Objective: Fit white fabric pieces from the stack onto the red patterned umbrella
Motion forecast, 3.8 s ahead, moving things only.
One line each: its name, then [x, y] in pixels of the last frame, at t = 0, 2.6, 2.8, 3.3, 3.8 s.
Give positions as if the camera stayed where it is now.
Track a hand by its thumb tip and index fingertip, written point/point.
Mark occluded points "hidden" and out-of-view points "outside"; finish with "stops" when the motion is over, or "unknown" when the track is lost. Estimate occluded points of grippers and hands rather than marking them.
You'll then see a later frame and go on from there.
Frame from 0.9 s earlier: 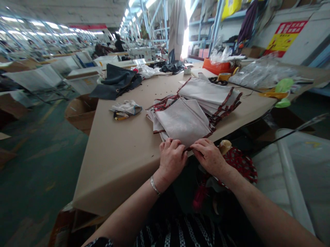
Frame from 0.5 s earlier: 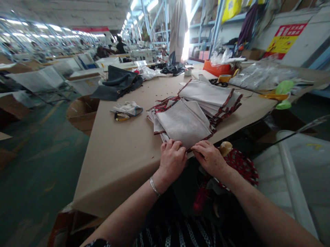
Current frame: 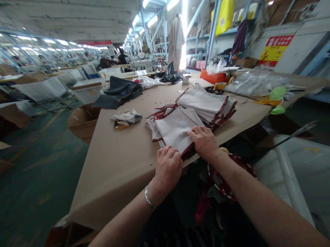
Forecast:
white-lined red patterned fabric sleeve: [178, 130] [214, 156] [230, 147] [250, 161] hidden
left hand: [179, 156]/[180, 161] [206, 165]/[203, 168] [217, 168]/[212, 165] [187, 163]/[189, 158] [185, 158]/[187, 155]
right hand: [193, 137]/[189, 134] [222, 166]/[220, 161] [233, 151]/[231, 150] [253, 159]/[251, 159] [221, 155]/[215, 149]

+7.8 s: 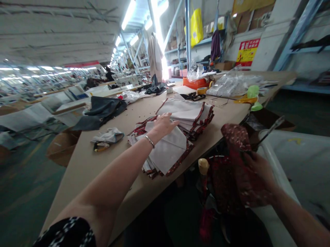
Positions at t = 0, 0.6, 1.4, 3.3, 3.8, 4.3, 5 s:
white-lined red patterned fabric sleeve: [219, 170] [227, 184] [227, 184] hidden hidden hidden hidden
white-lined red patterned fabric sleeve: [169, 139] [163, 140] [162, 146] [206, 171] [209, 172] [197, 171] hidden
left hand: [178, 122]/[173, 115] [149, 158]/[154, 144] [166, 176]/[170, 170] [198, 170]/[200, 172] [196, 169]/[201, 168] [189, 178]/[191, 180] [169, 177]/[169, 171]

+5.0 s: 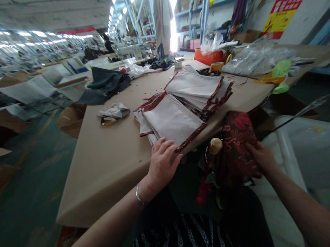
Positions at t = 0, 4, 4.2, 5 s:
white-lined red patterned fabric sleeve: [175, 121] hidden [233, 164] [229, 182]
left hand: [178, 153]/[178, 147] [182, 112]/[178, 110] [182, 115]/[178, 114] [179, 122]/[180, 123]

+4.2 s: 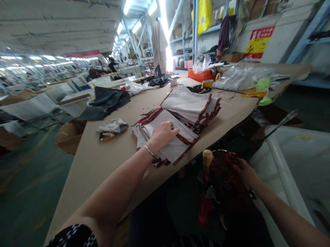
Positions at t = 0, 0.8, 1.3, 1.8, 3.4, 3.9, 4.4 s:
white-lined red patterned fabric sleeve: [229, 176] [216, 195] [216, 195] [216, 195] hidden hidden hidden
white-lined red patterned fabric sleeve: [173, 127] [166, 129] [162, 130] [159, 132] [207, 164] [208, 162] [205, 154]
left hand: [176, 130]/[174, 128] [173, 136]/[175, 137] [165, 145]/[170, 145] [154, 155]/[157, 160] [200, 163]/[201, 166] unknown
right hand: [232, 162]/[232, 159] [184, 143]/[183, 145] [171, 147]/[170, 143] [185, 137]/[180, 133] [207, 156]/[204, 158] [210, 161]/[203, 163] [216, 161]/[206, 153]

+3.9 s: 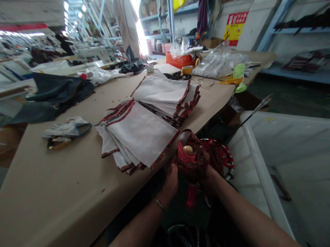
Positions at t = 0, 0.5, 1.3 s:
white-lined red patterned fabric sleeve: [191, 156] [186, 151] [216, 158]
right hand: [193, 155]/[185, 158] [197, 158]/[187, 149] [221, 152]/[221, 151]

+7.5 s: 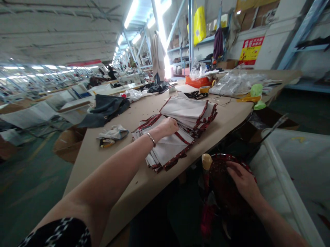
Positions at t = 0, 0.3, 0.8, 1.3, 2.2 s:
white-lined red patterned fabric sleeve: [227, 182] [219, 196] stops
white-lined red patterned fabric sleeve: [169, 132] [167, 132] [160, 135] [160, 137] [158, 139]
left hand: [176, 130]/[177, 131] [172, 133]/[173, 137] [168, 149]/[172, 146] [164, 153]/[167, 158] [153, 161]/[157, 163]
right hand: [229, 169]/[227, 165] [198, 160]/[193, 159] [174, 146]/[172, 145] [176, 150]/[173, 151] [181, 143]/[179, 143]

